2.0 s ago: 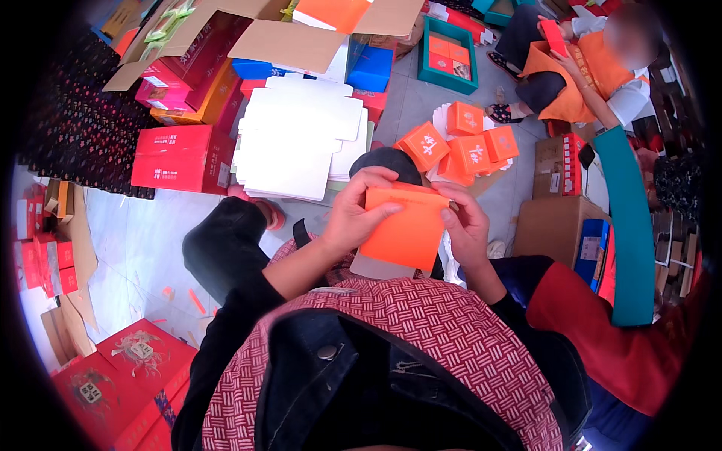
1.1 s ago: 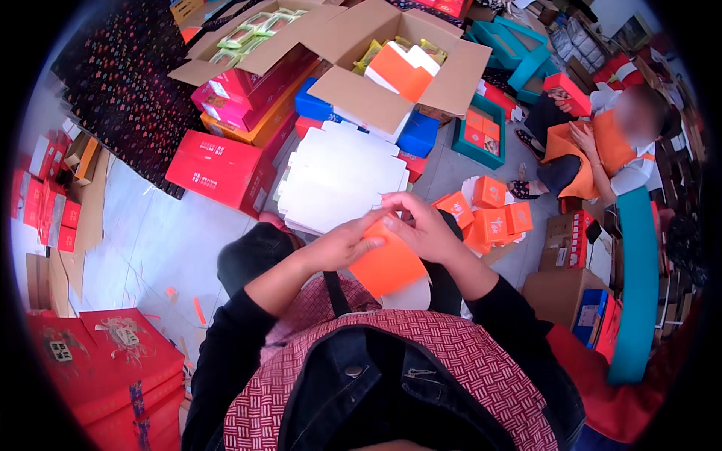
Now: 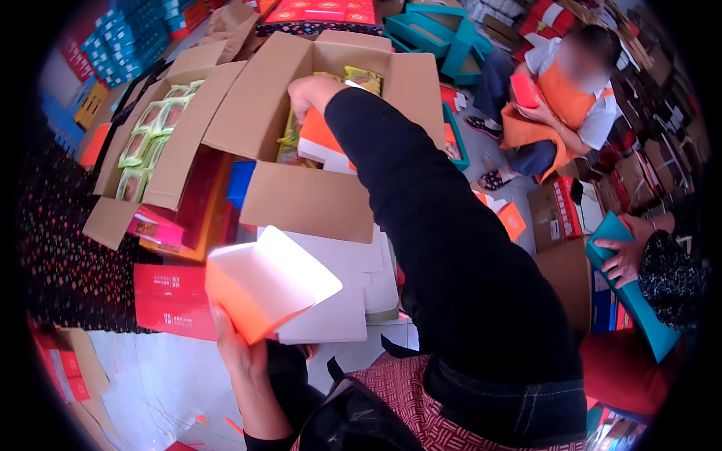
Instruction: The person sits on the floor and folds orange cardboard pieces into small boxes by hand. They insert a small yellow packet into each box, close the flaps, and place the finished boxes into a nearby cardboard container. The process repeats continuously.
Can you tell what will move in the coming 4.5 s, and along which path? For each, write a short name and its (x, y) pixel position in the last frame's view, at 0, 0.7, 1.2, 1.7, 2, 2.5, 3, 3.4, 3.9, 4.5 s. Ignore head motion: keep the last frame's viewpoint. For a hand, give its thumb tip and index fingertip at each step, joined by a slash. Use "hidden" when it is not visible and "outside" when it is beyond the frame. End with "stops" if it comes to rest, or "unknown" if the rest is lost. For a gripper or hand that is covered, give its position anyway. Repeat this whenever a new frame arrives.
small orange cardboard box: (262, 288) (254, 279) (245, 268) (272, 266) (355, 303) (441, 354) (479, 377) (487, 381) (483, 381) (474, 390)
yellow snack packet: hidden hidden hidden (272, 197) (380, 334) (456, 335) (483, 358) (490, 364) (482, 361) (477, 366)
flat orange and white box blanks: (323, 140) (354, 123) (327, 113) (327, 113) (327, 113) (327, 113) (327, 113) (327, 113) hidden hidden
left hand: (211, 306)/(221, 287) (214, 320)/(211, 296) (205, 304)/(213, 281) (229, 303)/(231, 276) (295, 333)/(305, 303) (392, 383)/(373, 349) (461, 390)/(450, 357) (469, 389)/(471, 365) (462, 383)/(467, 360) (452, 381)/(459, 368)
right hand: (303, 119)/(301, 106) (330, 84)/(328, 73) (298, 104)/(297, 104) (296, 120)/(303, 115) (396, 309)/(404, 302) (491, 374)/(525, 307) (497, 365)/(507, 331) (507, 357)/(505, 336) (510, 350)/(497, 340) (498, 357)/(505, 330)

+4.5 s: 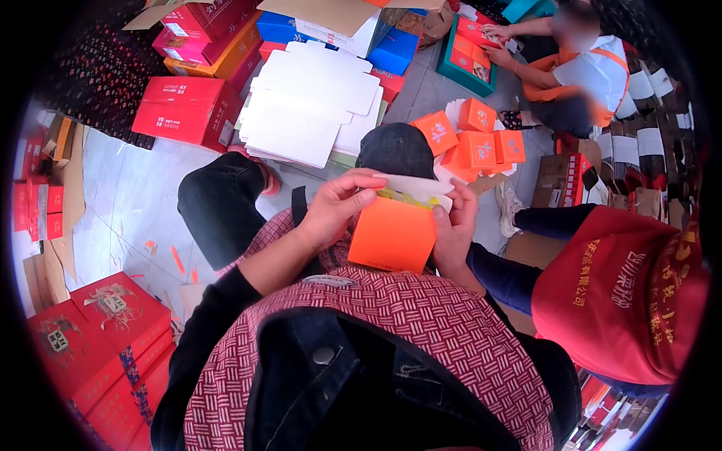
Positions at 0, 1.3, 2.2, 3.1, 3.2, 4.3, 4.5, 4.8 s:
left hand: (371, 194)/(384, 185) (376, 200)/(389, 205) (384, 195)/(394, 199) (379, 208)/(378, 178) (381, 210)/(379, 177) (382, 206)/(384, 190) (387, 205)/(389, 189) (388, 210)/(387, 200)
right hand: (433, 209)/(450, 183) (432, 224)/(427, 209) (414, 202)/(401, 187) (403, 197)/(388, 186) (405, 199)/(388, 186) (441, 199)/(432, 190) (436, 208)/(427, 199) (437, 213)/(425, 208)

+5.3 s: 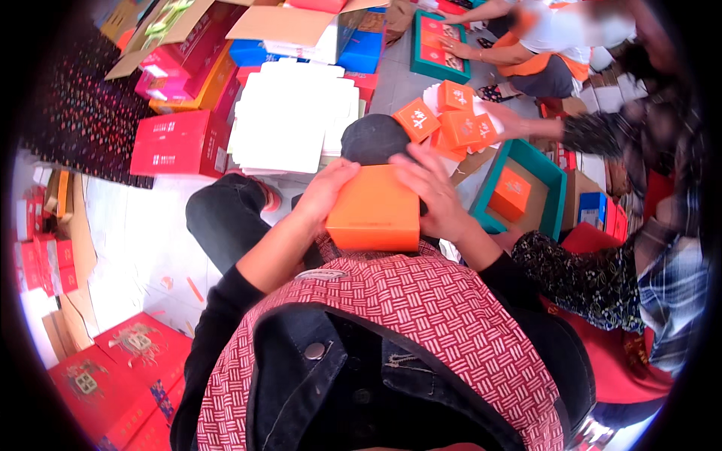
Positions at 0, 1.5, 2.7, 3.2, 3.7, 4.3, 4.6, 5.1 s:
small orange cardboard box: (373, 209) outside stops
tall red cardboard box: hidden outside (226, 115) (155, 124) (157, 136) (151, 112) (171, 110) (200, 113)
green snack packets: hidden hidden hidden hidden (182, 28) (115, 39) (146, 18) (271, 34)
left hand: (348, 157)/(359, 170) outside (213, 140)/(178, 112) (161, 162)/(134, 169) (161, 168)/(135, 177) (162, 154)/(131, 158) (181, 157)/(143, 170) (204, 159)/(160, 176)
right hand: (403, 207)/(407, 166) (381, 18)/outside (293, 120)/(270, 75) (169, 10)/(172, 7) (189, 27)/(187, 17) (114, 55)/(106, 28) (137, 36)/(132, 4) outside

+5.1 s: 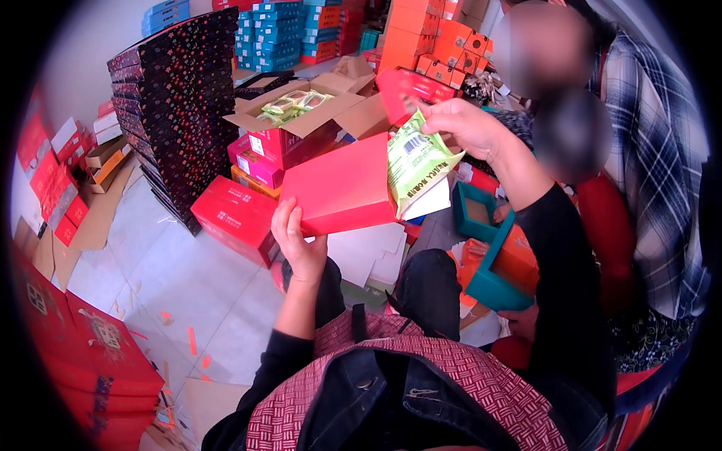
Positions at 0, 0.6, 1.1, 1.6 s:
tall red cardboard box: (342, 187) (370, 177) (411, 173) (458, 286)
green snack packets: (417, 161) (401, 141) (420, 134) hidden
left hand: (318, 221)/(298, 206) (349, 217)/(327, 198) (407, 222)/(375, 200) (417, 332)/(414, 287)
right hand: (422, 124)/(414, 129) (397, 124)/(406, 128) (405, 205)/(433, 151) (481, 297)/(466, 278)

